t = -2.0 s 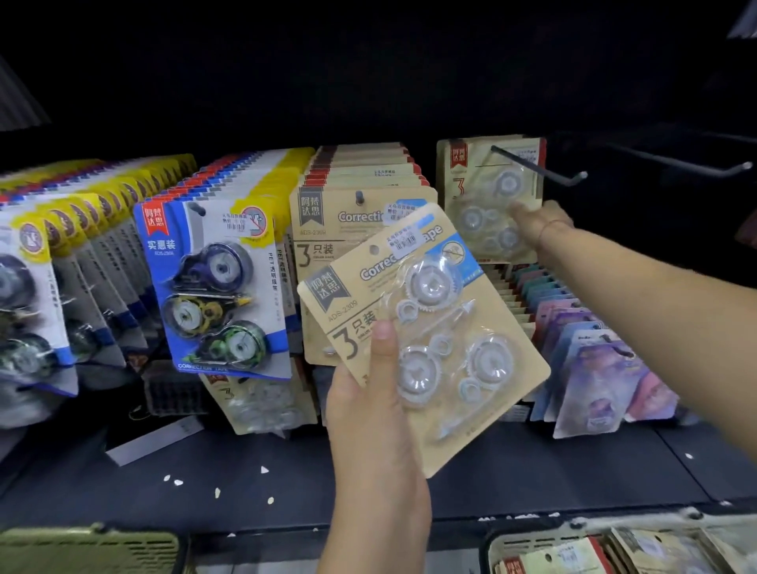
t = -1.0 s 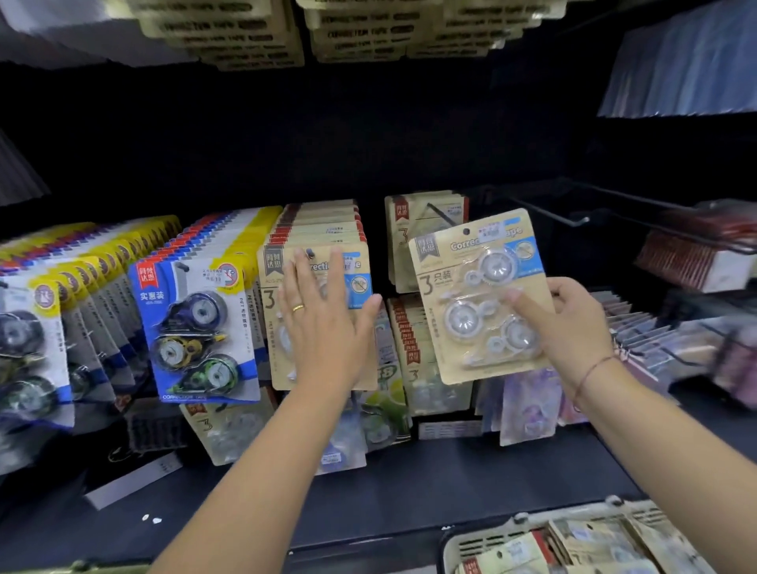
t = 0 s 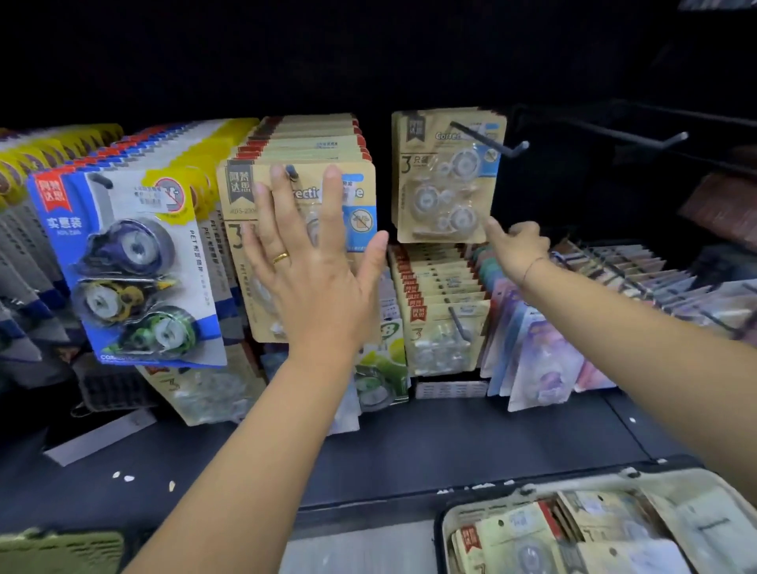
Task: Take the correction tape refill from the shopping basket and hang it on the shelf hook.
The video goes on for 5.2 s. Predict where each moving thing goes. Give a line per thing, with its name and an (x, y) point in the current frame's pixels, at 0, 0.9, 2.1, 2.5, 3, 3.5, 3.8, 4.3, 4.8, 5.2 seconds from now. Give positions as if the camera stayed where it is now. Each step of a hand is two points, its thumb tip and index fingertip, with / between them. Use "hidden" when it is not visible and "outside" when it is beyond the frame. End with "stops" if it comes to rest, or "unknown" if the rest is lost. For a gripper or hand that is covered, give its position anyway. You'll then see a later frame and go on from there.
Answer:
tan blue-label correction tape pack: hidden hidden hidden hidden outside outside outside outside (505, 566) (507, 560)
left hand: (378, 227)/(325, 173) outside/(427, 564) outside outside outside outside outside outside/(542, 550) (470, 548)/(499, 529) (474, 548)/(501, 524)
right hand: (485, 214)/(510, 228) outside/(678, 553) outside outside outside outside outside (751, 554)/(720, 562) outside outside

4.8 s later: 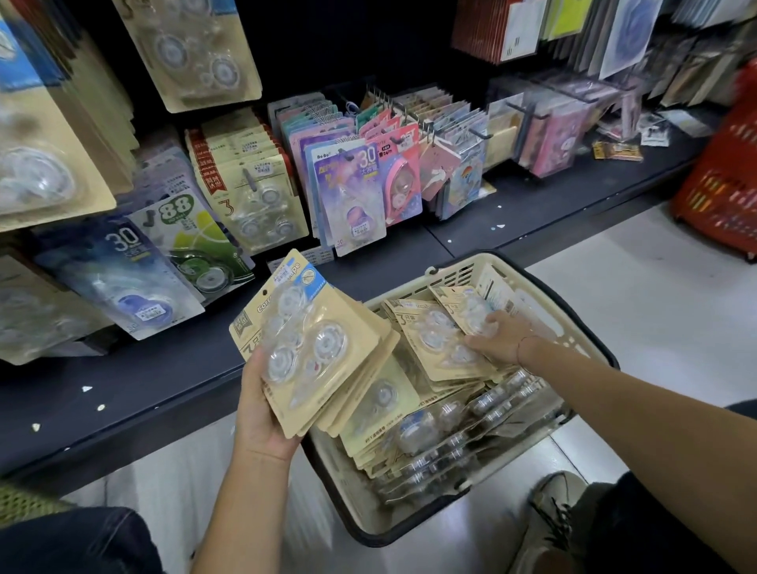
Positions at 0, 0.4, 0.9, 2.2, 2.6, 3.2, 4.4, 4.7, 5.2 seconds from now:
tan blue-label correction tape pack: (305, 343) (311, 341) (316, 330) (13, 85) (16, 86) (44, 88) (164, 28) (173, 25) (187, 33)
tan blue-label correction tape pack: (473, 317) (475, 318) (438, 338) (217, 12) (228, 30) outside outside stops
left hand: (272, 339)/(299, 322) (278, 340)/(306, 321) (281, 323)/(307, 309) outside outside/(1, 69) outside/(55, 86) outside outside outside
right hand: (460, 340)/(483, 322) (474, 326)/(493, 339) (432, 373)/(454, 329) (239, 42)/(259, 49) (244, 61)/(257, 69) (226, 54)/(274, 73) (209, 23)/(221, 32) (218, 23)/(229, 32) (218, 37)/(237, 62)

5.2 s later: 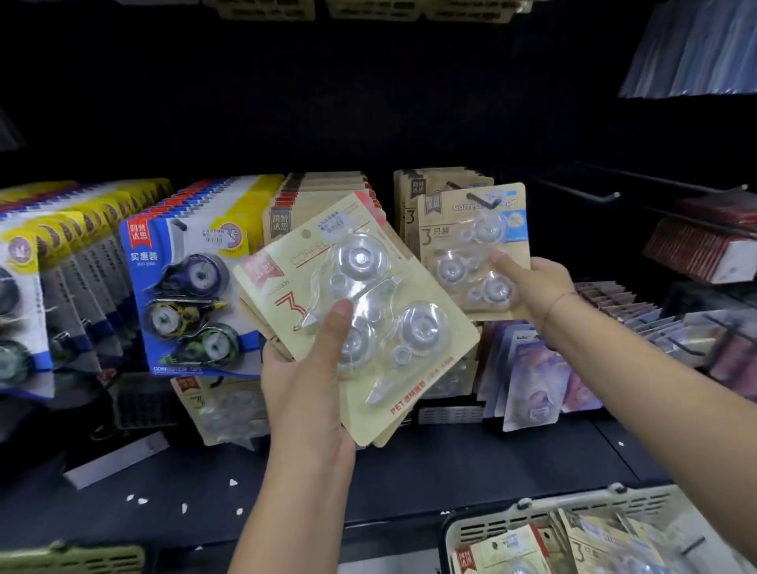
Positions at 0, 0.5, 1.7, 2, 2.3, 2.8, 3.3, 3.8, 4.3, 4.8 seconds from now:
tan blue-label correction tape pack: hidden hidden (212, 312) (214, 313) (215, 315) (208, 310) (246, 301) (312, 308) (337, 331) (335, 331)
tan blue-label correction tape pack: hidden hidden (324, 315) (325, 316) (325, 314) (316, 307) (354, 314) (412, 327) (514, 281) (510, 275)
tan blue-label correction tape pack: (475, 252) (450, 229) (432, 219) (432, 219) (432, 219) (432, 219) hidden hidden hidden hidden
pale yellow red-label correction tape pack: (357, 317) (371, 316) (521, 271) (514, 274) (507, 276) (508, 277) (456, 234) (476, 210) stops
left hand: (349, 308)/(316, 295) (369, 307)/(333, 289) (319, 301)/(285, 281) (317, 301)/(280, 283) (314, 298)/(278, 283) (308, 294)/(269, 278) (344, 300)/(311, 280) (410, 318)/(379, 291) (285, 305)/(299, 303) (282, 304)/(292, 293)
right hand: (487, 251)/(490, 267) (463, 232)/(485, 243) (537, 270)/(541, 278) (530, 273)/(530, 280) (527, 274)/(527, 286) (528, 275)/(530, 285) (468, 242)/(502, 257) (436, 340)/(457, 313) (531, 280)/(549, 276) (526, 274)/(541, 271)

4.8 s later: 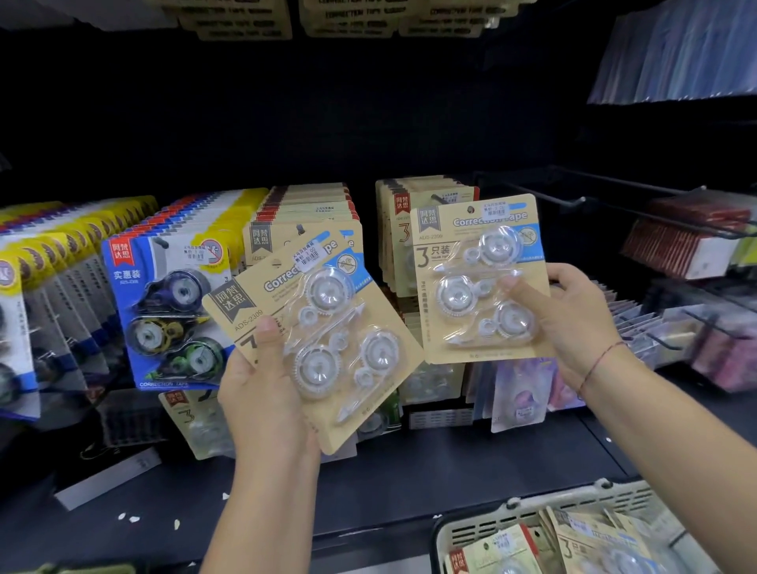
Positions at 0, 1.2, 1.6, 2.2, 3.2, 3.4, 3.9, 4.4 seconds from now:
tan blue-label correction tape pack: (317, 340) (399, 352) (480, 290) (472, 278) (438, 262) stops
tan blue-label correction tape pack: (483, 279) (440, 205) (440, 205) (440, 205) hidden hidden hidden hidden
pale yellow red-label correction tape pack: hidden hidden hidden hidden hidden hidden outside (668, 573)
left hand: (261, 316)/(272, 305) (341, 318)/(351, 312) (348, 239)/(309, 198) (344, 242)/(308, 215) (461, 512)/(411, 482) outside/(417, 564) outside/(416, 568) outside/(610, 549)
right hand: (499, 278)/(514, 274) (436, 336)/(425, 338) (507, 276)/(511, 292) (499, 267)/(508, 285) (587, 497)/(622, 522) outside outside (705, 548)/(687, 555)

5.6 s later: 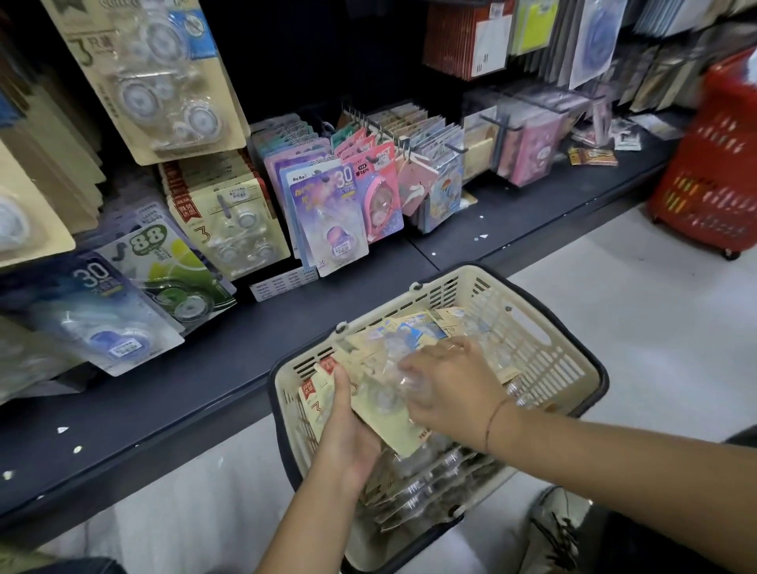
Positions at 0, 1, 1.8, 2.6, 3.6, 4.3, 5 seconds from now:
tan blue-label correction tape pack: (390, 355) (350, 396) hidden hidden hidden hidden hidden
tan blue-label correction tape pack: (423, 331) (410, 356) (356, 406) (355, 411) (363, 405) (290, 295) outside
tan blue-label correction tape pack: hidden (466, 333) (470, 337) (429, 361) (436, 358) (394, 235) (43, 24)
left hand: (345, 364)/(388, 365) (344, 388)/(343, 382) (349, 397)/(348, 387) (350, 398)/(347, 390) (347, 391)/(348, 388) (268, 281)/(255, 257) outside
right hand: (406, 392)/(396, 365) (404, 374)/(419, 351) (452, 353)/(485, 332) (417, 355)/(449, 328) (436, 359)/(467, 341) (408, 240)/(406, 226) (187, 71)/(190, 60)

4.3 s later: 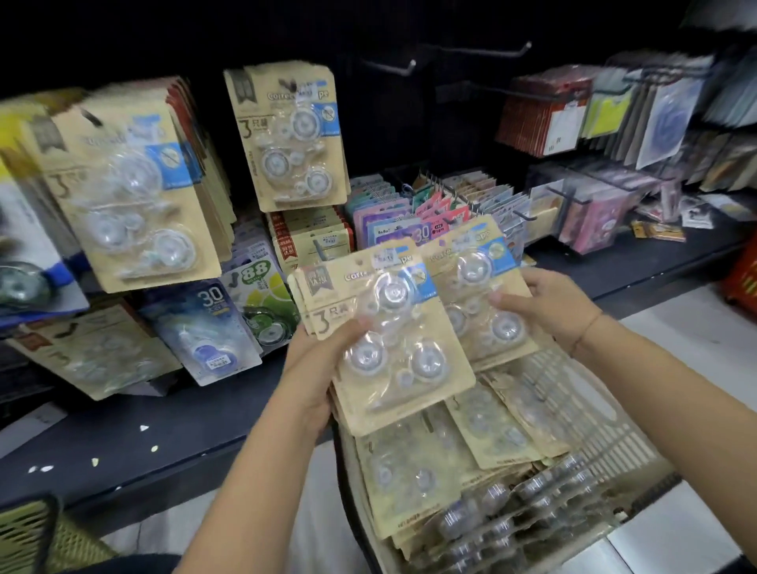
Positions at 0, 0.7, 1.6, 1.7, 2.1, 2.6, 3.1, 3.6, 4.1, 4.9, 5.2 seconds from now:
pale yellow red-label correction tape pack: hidden hidden hidden hidden (44, 180) outside outside outside (68, 175) (122, 204) (137, 209)
tan blue-label correction tape pack: hidden hidden hidden hidden (85, 188) (97, 202) (109, 199) (135, 197) (197, 212) (315, 160) (315, 160)
tan blue-label correction tape pack: (384, 335) (110, 209) (140, 194) (154, 196) (204, 193) (323, 164) (323, 164) (306, 147) (261, 61) stops
tan blue-label correction tape pack: (483, 293) (281, 134) (218, 109) (124, 1) (124, 1) (124, 1) (124, 1) hidden hidden hidden hidden
left hand: (368, 320)/(352, 297) (63, 195)/(62, 167) (90, 179)/(82, 157) (109, 180)/(95, 157) (128, 173)/(140, 169) (60, 188)/(29, 170) (77, 189)/(44, 169) (109, 179)/(80, 167) (182, 191)/(142, 174) (78, 179)/(78, 181) (94, 185)/(92, 188)
right hand: (484, 297)/(483, 284) (335, 153)/(337, 144) (287, 110)/(305, 115) (226, 103)/(240, 114) (196, 182)/(246, 160) (329, 147)/(338, 145) (331, 149)/(336, 145) (320, 144)/(342, 167) (214, 220)/(254, 188) (330, 163)/(347, 156) (328, 164)/(341, 159)

